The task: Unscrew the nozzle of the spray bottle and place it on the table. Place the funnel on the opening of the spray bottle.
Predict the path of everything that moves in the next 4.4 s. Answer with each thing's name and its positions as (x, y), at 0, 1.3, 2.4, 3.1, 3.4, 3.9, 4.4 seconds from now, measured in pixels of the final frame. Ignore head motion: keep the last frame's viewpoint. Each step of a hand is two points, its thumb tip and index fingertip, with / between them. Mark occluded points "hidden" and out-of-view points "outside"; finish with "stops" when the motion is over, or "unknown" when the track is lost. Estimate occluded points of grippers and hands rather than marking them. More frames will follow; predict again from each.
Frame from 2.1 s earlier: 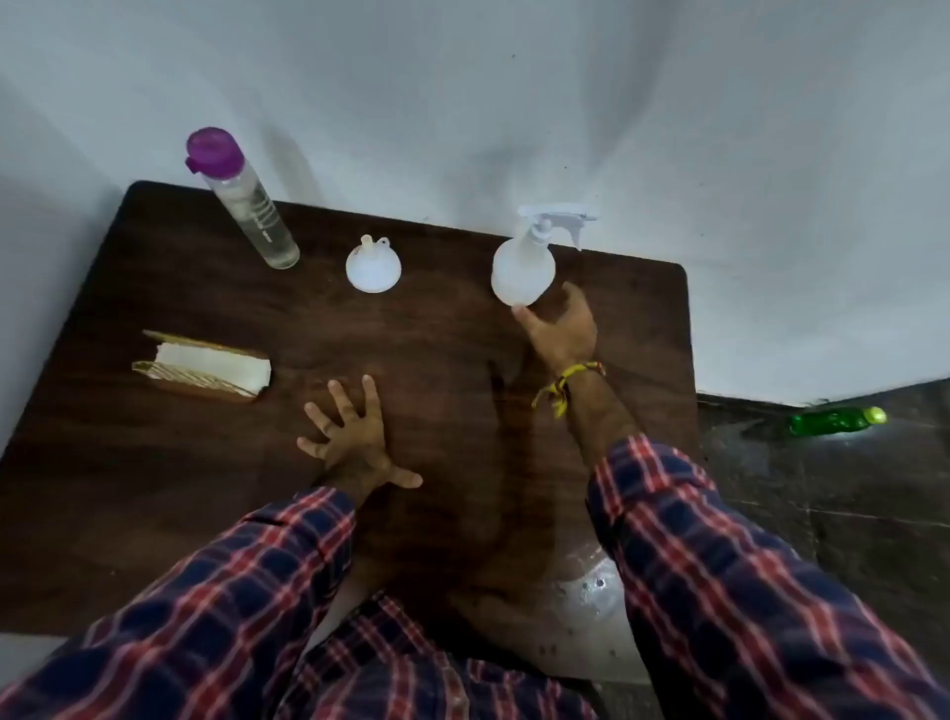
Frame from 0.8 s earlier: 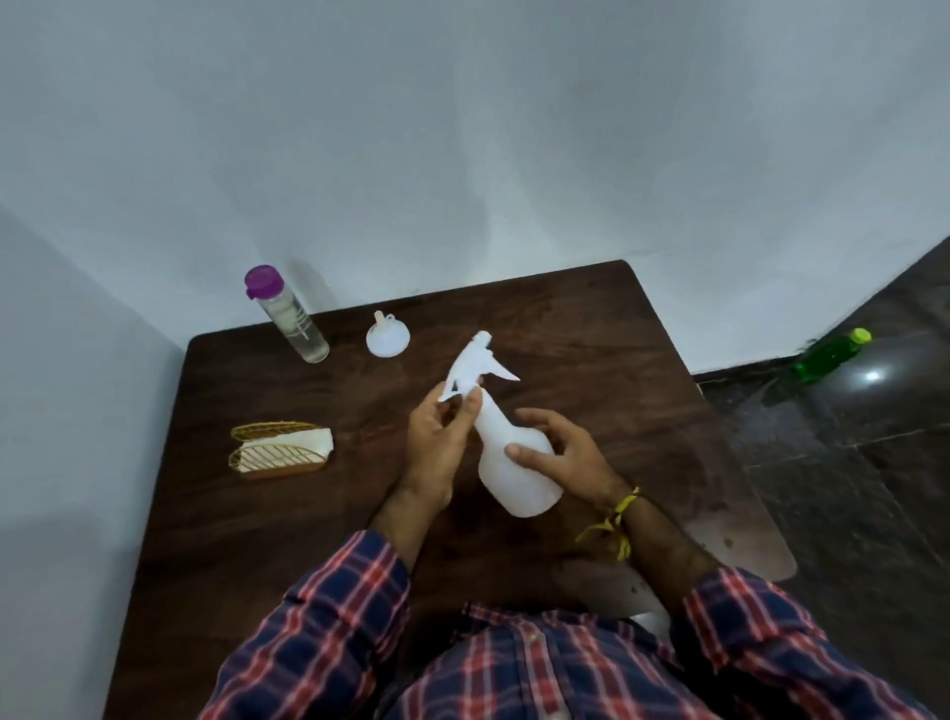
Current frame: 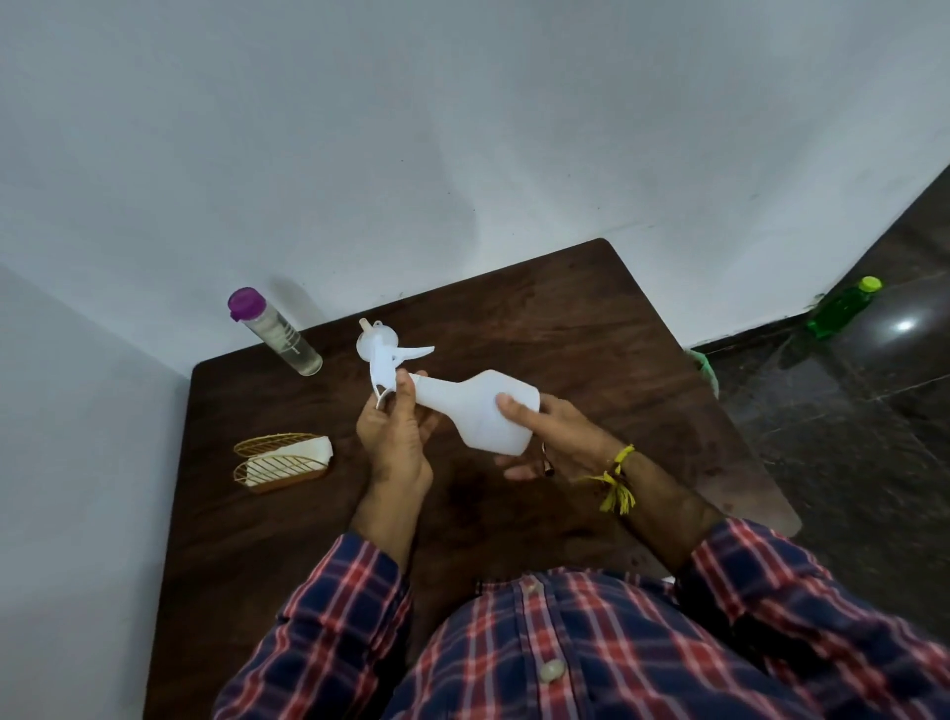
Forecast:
white spray bottle body: (490, 411) (554, 428) (552, 424) (504, 420) stops
white spray nozzle with tube: (390, 364) (314, 291) (384, 440) (342, 473) stops
white plastic funnel: (376, 340) (376, 340) (376, 340) (376, 340) (376, 340) (376, 340) (347, 366)
left hand: (408, 373)/(409, 370) (336, 298)/(327, 304) (395, 441)/(375, 450) (339, 481)/(311, 494) (312, 520)/(276, 509) (335, 506)/(281, 509) (331, 506)/(277, 509)
right hand: (492, 406)/(497, 403) (552, 474)/(558, 395) (539, 455)/(567, 404) (496, 470)/(544, 436) (458, 503)/(471, 504) (362, 387)/(381, 371) (315, 361)/(337, 359)

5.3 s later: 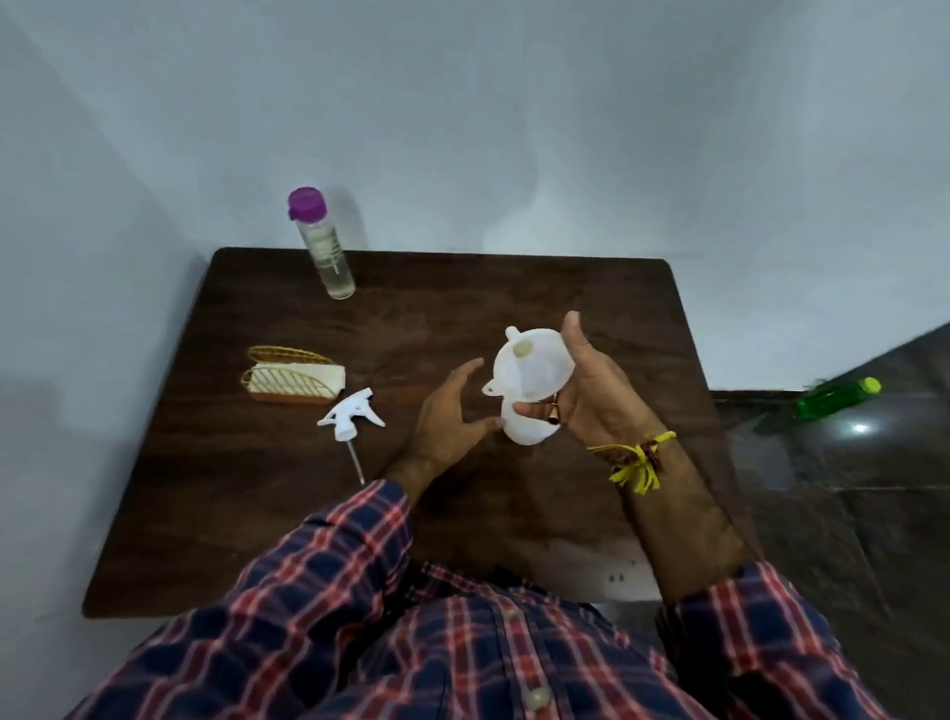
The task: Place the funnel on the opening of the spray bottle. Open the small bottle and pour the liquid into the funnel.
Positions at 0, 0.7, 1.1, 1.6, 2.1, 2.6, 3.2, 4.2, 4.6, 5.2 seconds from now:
white plastic funnel: (531, 365) (575, 364) (540, 372) (548, 373) stops
slim clear bottle: (328, 258) (328, 258) (328, 258) (328, 258) (328, 258) (328, 258) (346, 289) (468, 464) (477, 462) (478, 470)
purple bottle cap: (307, 205) (307, 205) (307, 205) (307, 205) (307, 205) (307, 205) (335, 236) (458, 436) (475, 436) (493, 451)
left hand: (507, 419)/(481, 363) (546, 415)/(529, 381) (546, 418)/(524, 390) (429, 434)/(402, 384) (320, 431)/(293, 411) (314, 476)/(263, 427) (311, 479)/(263, 429) (482, 456)/(465, 411) (512, 449)/(457, 419) (474, 429)/(456, 408)
right hand: (571, 318)/(520, 346) (592, 353)/(578, 377) (561, 351)/(565, 361) (469, 344)/(480, 324) (414, 353)/(423, 354) (324, 300)/(347, 288) (312, 266)/(344, 249) (442, 455)/(458, 432) (452, 460)/(477, 439) (458, 475)/(481, 433)

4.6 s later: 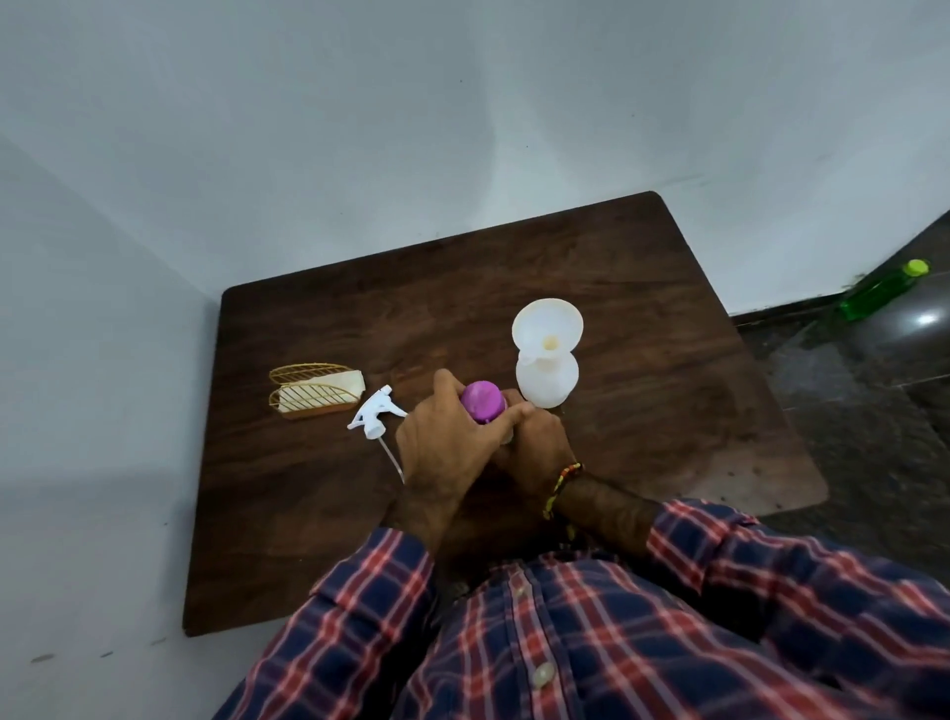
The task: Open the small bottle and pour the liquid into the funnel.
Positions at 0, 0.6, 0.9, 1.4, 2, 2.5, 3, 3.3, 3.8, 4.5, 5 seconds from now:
slim clear bottle: (500, 429) (515, 433) (511, 438) (513, 432) (511, 438) (523, 438) (529, 428) (550, 427) (598, 413) (632, 334) (662, 323)
purple bottle cap: (481, 399) (510, 408) (506, 411) (491, 410) (500, 418) (504, 407) (493, 383) (471, 408) (476, 425) (495, 423) hidden
left hand: (523, 405)/(465, 390) (482, 395)/(462, 379) (508, 405)/(482, 363) (515, 435)/(493, 384) (490, 449)/(529, 381) (534, 424)/(501, 396) (518, 407)/(489, 364) (496, 422)/(468, 397) (500, 442)/(457, 388) (588, 352)/(553, 290) (591, 342)/(549, 290)
right hand: (472, 430)/(492, 406) (480, 442)/(494, 400) (476, 447)/(487, 406) (476, 447)/(485, 401) (482, 447)/(484, 402) (489, 445)/(495, 410) (505, 450)/(517, 396) (530, 445)/(544, 392) (573, 428)/(604, 384) (605, 352)/(619, 305) (616, 341)/(618, 289)

